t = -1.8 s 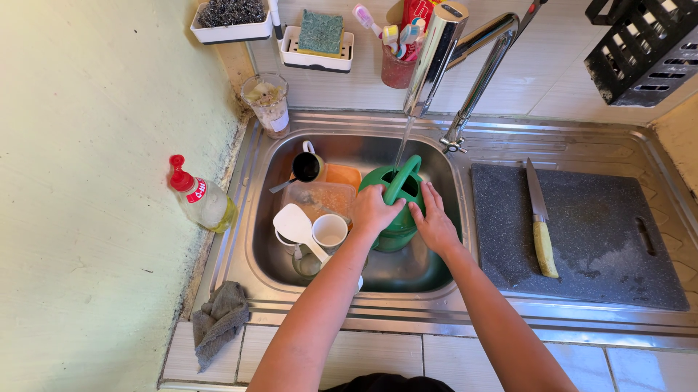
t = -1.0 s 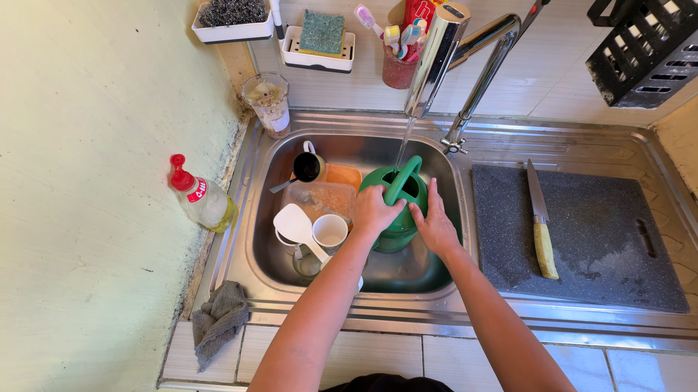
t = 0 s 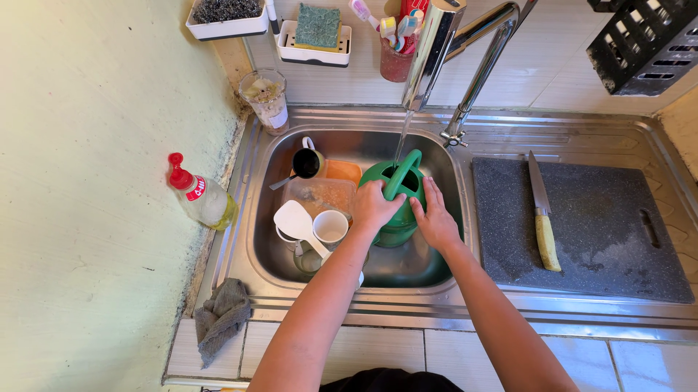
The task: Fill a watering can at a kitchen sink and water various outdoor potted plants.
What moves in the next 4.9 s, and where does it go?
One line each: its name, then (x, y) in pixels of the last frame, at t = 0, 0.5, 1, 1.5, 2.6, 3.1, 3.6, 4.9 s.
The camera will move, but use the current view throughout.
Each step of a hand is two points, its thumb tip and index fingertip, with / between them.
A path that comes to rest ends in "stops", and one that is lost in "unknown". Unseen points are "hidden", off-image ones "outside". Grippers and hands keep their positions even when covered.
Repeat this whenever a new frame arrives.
right hand: (413, 200)/(428, 177) (412, 200)/(428, 177) (413, 200)/(428, 177) (413, 201)/(428, 177) (414, 201)/(429, 178) (414, 201)/(430, 178) (414, 199)/(430, 177) (403, 194)/(422, 162)

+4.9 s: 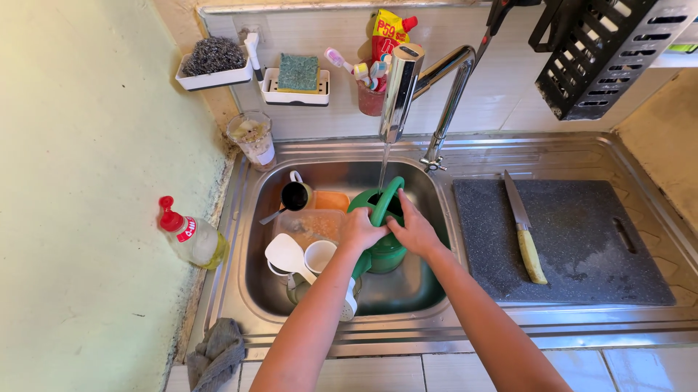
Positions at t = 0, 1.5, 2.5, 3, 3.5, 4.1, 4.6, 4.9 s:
right hand: (389, 220)/(404, 188) (415, 221)/(414, 174) (383, 221)/(394, 211) (399, 229)/(417, 208) (401, 234)/(403, 215) (399, 237)/(395, 221) (403, 242)/(415, 208) (400, 243)/(405, 215)

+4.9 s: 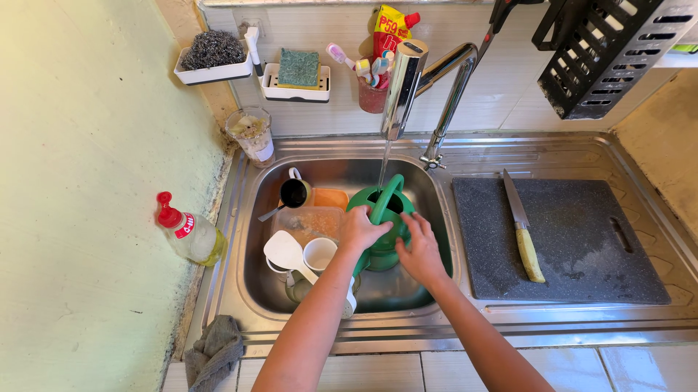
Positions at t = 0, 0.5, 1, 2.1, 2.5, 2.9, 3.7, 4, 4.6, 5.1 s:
right hand: (400, 240)/(405, 213) (401, 231)/(412, 206) (401, 233)/(414, 209) (400, 234)/(418, 204) (400, 234)/(416, 208) (400, 234)/(414, 208) (399, 234)/(423, 202) (400, 234)/(433, 204) (400, 234)/(413, 208) (401, 233)/(413, 208)

